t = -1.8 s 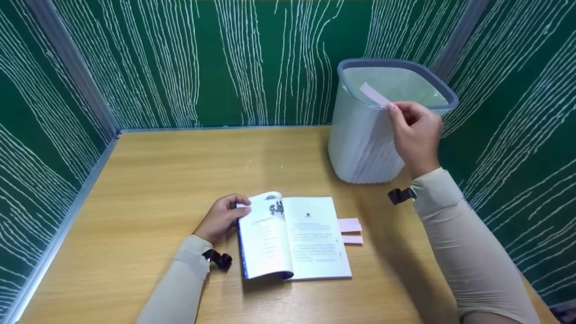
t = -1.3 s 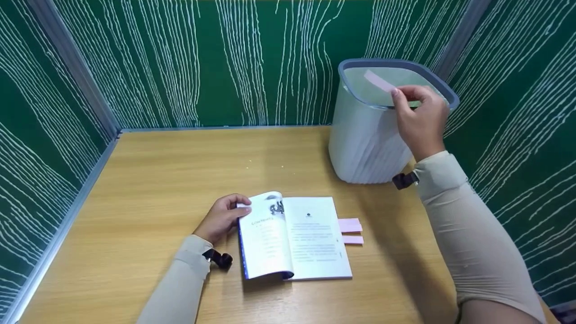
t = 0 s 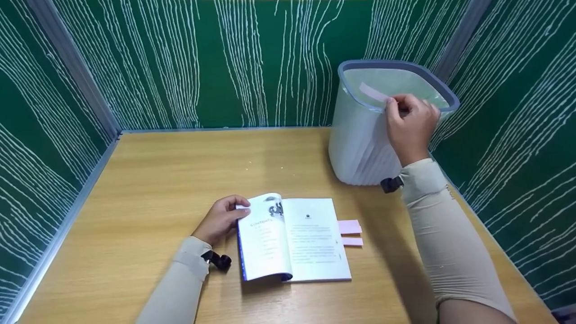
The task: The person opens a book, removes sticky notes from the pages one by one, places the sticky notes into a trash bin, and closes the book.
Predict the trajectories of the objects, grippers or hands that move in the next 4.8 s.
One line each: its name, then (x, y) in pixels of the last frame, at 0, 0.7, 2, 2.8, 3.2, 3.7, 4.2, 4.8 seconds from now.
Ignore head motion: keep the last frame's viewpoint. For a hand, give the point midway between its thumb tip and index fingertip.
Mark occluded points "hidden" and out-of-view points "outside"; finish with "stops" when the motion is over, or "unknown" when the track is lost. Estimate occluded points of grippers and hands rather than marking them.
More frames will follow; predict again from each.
right hand: (401, 97) (398, 97) (354, 221) (346, 242) (347, 247) (347, 251) (348, 254) (350, 256)

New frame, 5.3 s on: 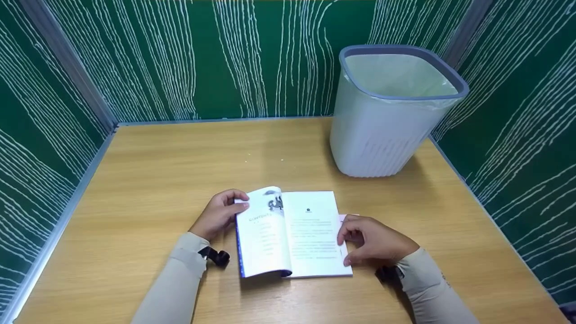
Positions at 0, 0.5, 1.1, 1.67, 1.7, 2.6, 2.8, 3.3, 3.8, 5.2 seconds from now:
right hand: (354, 252) (353, 247) (352, 243) (355, 235) (356, 234) (360, 222) (364, 216) (368, 215) (364, 224) (359, 211)

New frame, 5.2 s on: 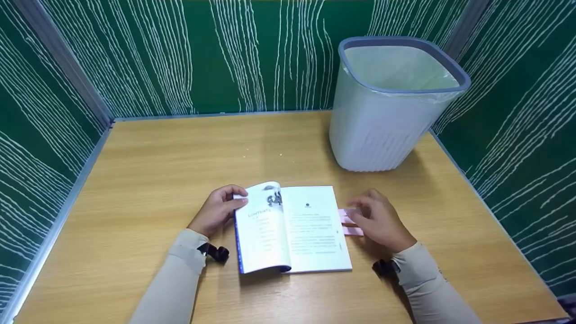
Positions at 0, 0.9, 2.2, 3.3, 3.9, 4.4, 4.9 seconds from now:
green square sticky note: hidden (316, 240) (316, 240) (316, 219) (334, 182) (343, 144) (368, 104)
right hand: (359, 206) (340, 208) (309, 236) (338, 207) (360, 166) (377, 134) (401, 99)

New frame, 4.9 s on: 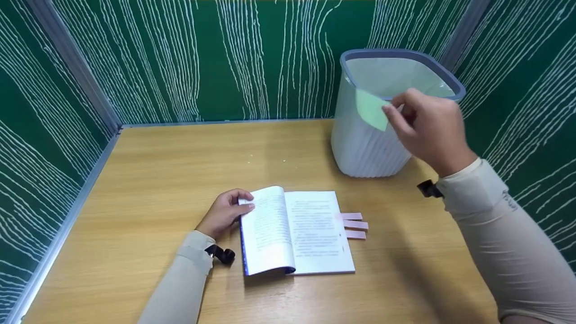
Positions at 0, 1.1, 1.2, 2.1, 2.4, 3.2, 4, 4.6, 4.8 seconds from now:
green square sticky note: (372, 110) (402, 75) (402, 76) hidden hidden hidden hidden hidden hidden
right hand: (400, 107) (429, 75) (430, 75) (427, 78) (425, 80) (382, 156) (363, 198) (363, 208) (363, 209)

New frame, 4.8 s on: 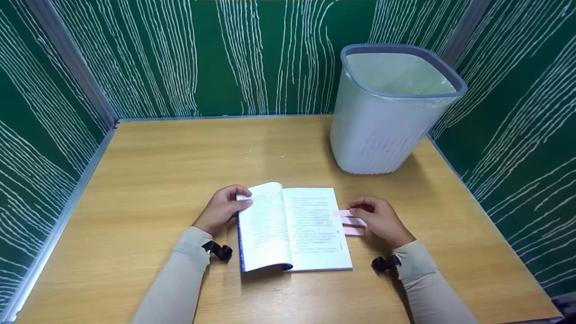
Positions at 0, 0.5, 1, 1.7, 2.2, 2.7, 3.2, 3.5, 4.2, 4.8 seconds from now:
pink sticky note strip: (346, 212) (345, 213) (346, 213) (347, 213) (348, 211) (349, 204) (349, 202) (351, 201) (349, 204) (347, 198)

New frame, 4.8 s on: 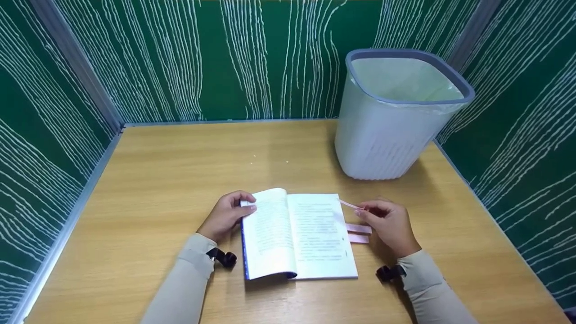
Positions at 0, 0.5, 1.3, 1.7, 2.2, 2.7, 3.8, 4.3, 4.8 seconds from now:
pink sticky note strip: (352, 205) (356, 186) (376, 143) (382, 127) (394, 108) (396, 92) (412, 79) (414, 72) (413, 78)
right hand: (368, 206) (379, 188) (402, 145) (406, 127) (419, 109) (429, 98) (438, 77) (439, 78) (435, 85)

